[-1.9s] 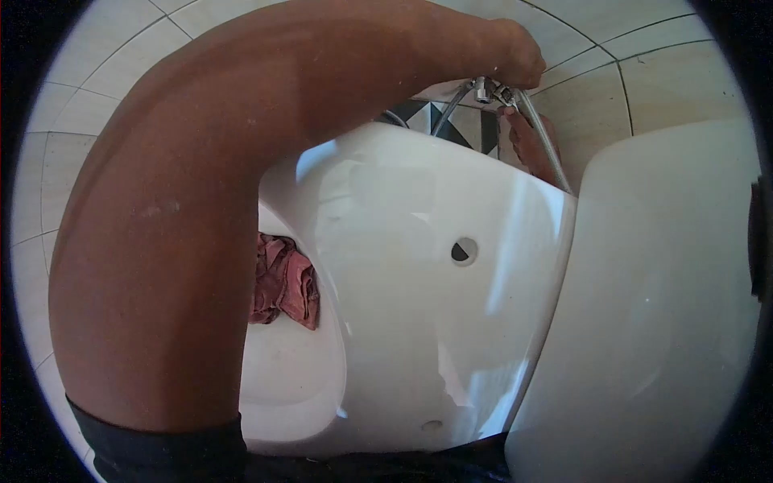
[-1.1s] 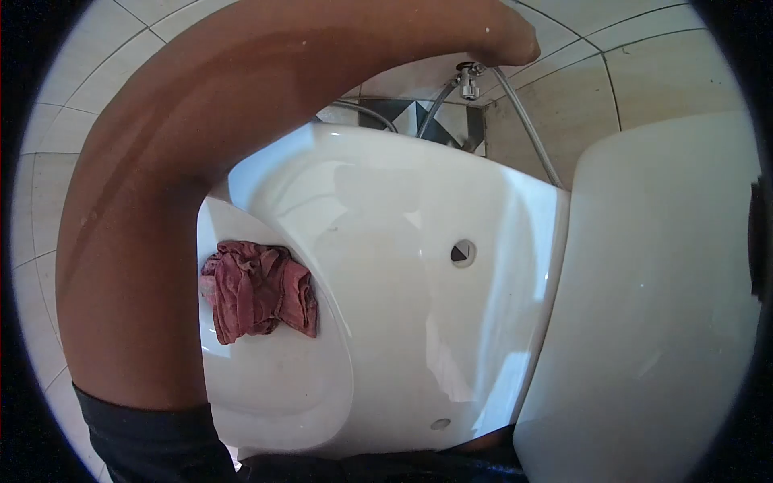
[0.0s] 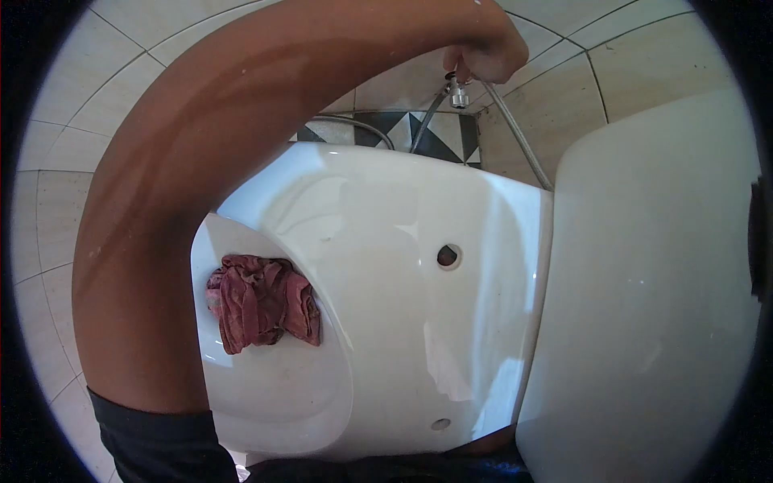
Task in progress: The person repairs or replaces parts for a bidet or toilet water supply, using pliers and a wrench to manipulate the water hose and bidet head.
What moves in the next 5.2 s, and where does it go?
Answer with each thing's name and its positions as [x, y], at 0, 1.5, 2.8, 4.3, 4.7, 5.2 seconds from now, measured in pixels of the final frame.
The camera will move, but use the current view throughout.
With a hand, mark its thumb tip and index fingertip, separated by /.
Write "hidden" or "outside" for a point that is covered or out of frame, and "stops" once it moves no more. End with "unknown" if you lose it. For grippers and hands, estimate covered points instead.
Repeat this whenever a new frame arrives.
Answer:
pliers with tan and blue handles: hidden [436, 103] [427, 104] [419, 102] [414, 97] [424, 99]
left hand: [457, 64]/[461, 62] [402, 108]/[383, 120] [380, 154]/[365, 102] [382, 143]/[368, 110] [410, 132]/[394, 137] [409, 139]/[394, 139]
right hand: [475, 113]/[472, 115] [445, 117]/[425, 113] [431, 107]/[414, 104] [433, 86]/[400, 83] [431, 87]/[393, 87] [436, 104]/[412, 109]

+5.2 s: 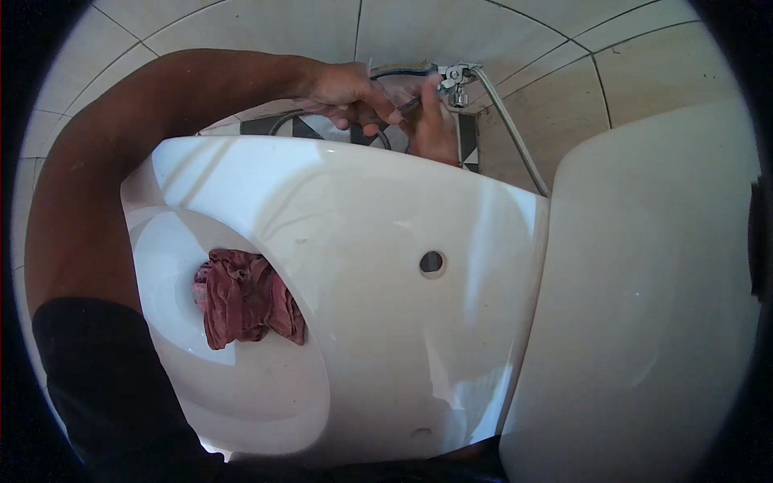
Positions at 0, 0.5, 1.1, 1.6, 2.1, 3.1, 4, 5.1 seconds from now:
metal adjustable wrench: hidden hidden [487, 120] [477, 101] [464, 93] [451, 119] [450, 85] [395, 62]
right hand: [430, 84]/[405, 91] [476, 160]/[475, 160] [487, 134]/[484, 138] [487, 98]/[485, 117] [476, 100]/[470, 112] [469, 121]/[472, 119] [482, 103]/[483, 107] [468, 101]/[469, 102]

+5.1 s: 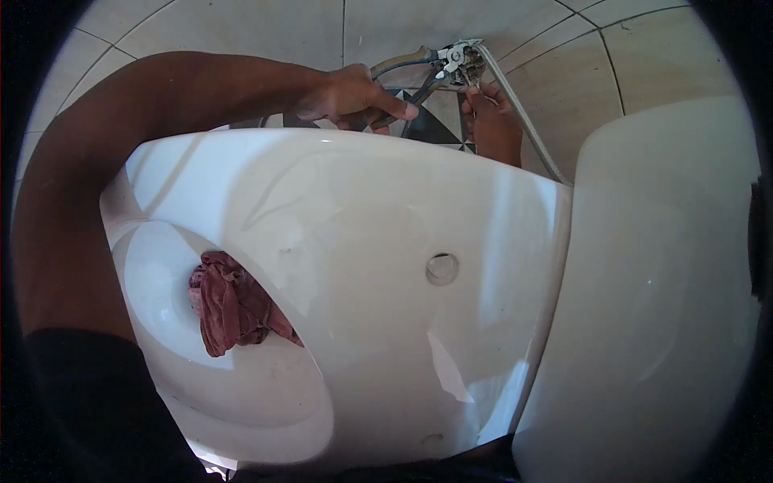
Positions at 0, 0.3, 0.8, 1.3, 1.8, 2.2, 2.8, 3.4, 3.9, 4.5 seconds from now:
pliers with tan and blue handles: [417, 75] [418, 71] [302, 100] [281, 88] [271, 97] [273, 99] [265, 92] [167, 94] outside hidden
metal adjustable wrench: [472, 89] [489, 99] hidden hidden hidden hidden hidden [436, 168] stops
left hand: [417, 116]/[386, 124] [403, 84]/[383, 103] [268, 110]/[261, 103] [238, 106]/[237, 99] [230, 107]/[220, 110] [233, 109]/[229, 109] [219, 102]/[224, 99] unknown
right hand: [471, 86]/[472, 86] [478, 119]/[484, 118] [457, 143]/[468, 138] [460, 69]/[471, 76] [475, 66]/[459, 72] [474, 68]/[458, 74] [456, 134]/[441, 139] [441, 363]/[449, 349] unknown

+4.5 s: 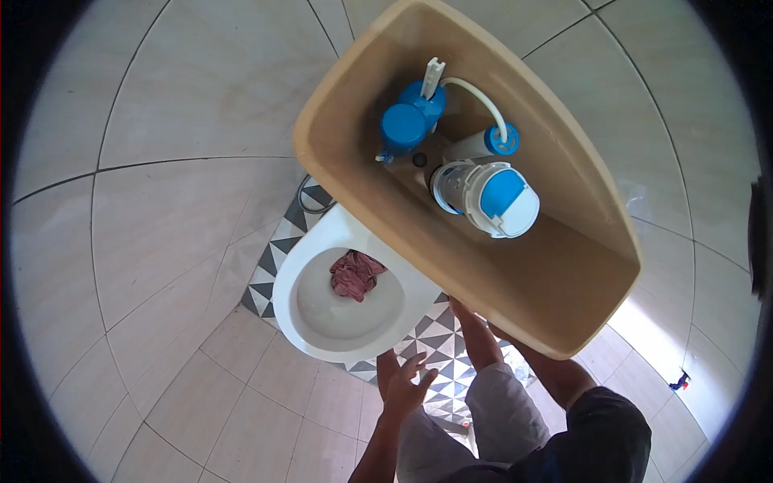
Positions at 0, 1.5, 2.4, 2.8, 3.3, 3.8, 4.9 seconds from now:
long gray bidet hose: hidden [305, 195] [256, 255] [260, 322] [381, 343] [413, 311] [371, 371]
left hand: [436, 373]/[423, 356] [306, 267]/[293, 256] [205, 313]/[214, 300] [231, 368]/[242, 360] [369, 370]/[370, 362] [454, 415]/[458, 408] [456, 445]/[459, 440]
right hand: [472, 308]/[485, 300] [430, 307]/[439, 300] [420, 364]/[429, 362] [281, 404]/[283, 382] [391, 394]/[391, 387] [405, 353]/[406, 358] [432, 411]/[429, 409]

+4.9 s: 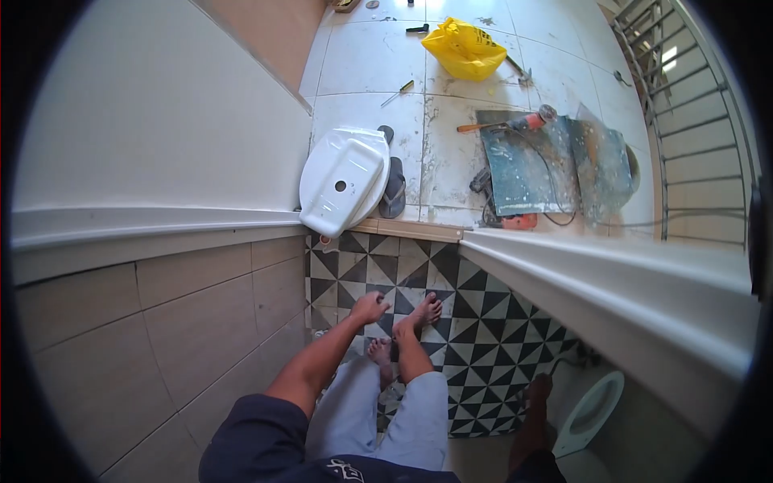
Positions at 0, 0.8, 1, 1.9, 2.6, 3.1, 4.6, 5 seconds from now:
black bidet sprayer head: [418, 29] [418, 29] [418, 29] [418, 29] [418, 29] [416, 19] outside hidden
left hand: [391, 303]/[382, 298] [335, 268]/[329, 273] [319, 151]/[318, 158] [378, 35]/[375, 33] outside [382, 9]/[379, 8] outside unknown
right hand: [456, 313]/[459, 310] [440, 287]/[439, 295] [414, 126]/[415, 131] unknown

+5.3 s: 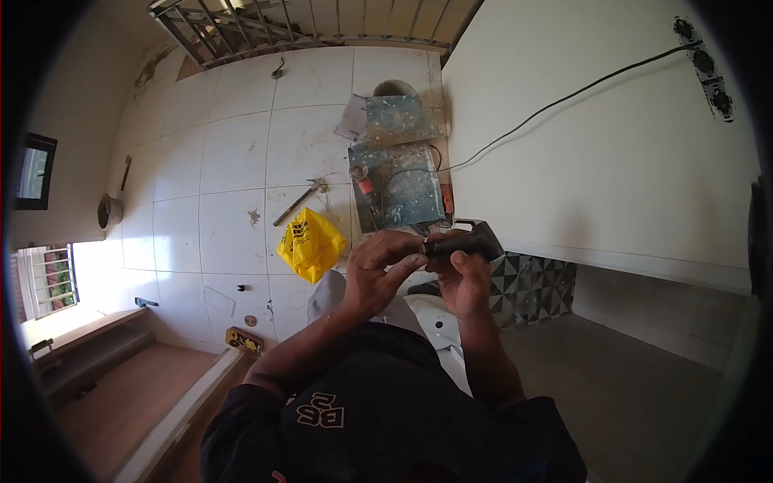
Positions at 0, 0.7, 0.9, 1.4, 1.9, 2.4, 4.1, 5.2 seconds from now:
black bidet sprayer head: [464, 245] [475, 246] [507, 262] [599, 363] [625, 389] [658, 361] [543, 131] [517, 131]
small white washer: hidden hidden hidden hidden hidden [681, 357] hidden [529, 124]
left hand: [419, 259]/[418, 243] [462, 270]/[468, 244] [503, 287]/[519, 266] [598, 362]/[610, 355] [635, 372]/[638, 370] [665, 356]/[667, 353] [540, 119]/[538, 122] [523, 132]/[522, 128]
right hand: [457, 253]/[449, 231] [485, 254]/[467, 235] [513, 274]/[500, 255] [598, 366]/[601, 354] [627, 386]/[631, 382] [654, 365]/[657, 355] [555, 167]/[556, 167] [538, 142]/[536, 139]

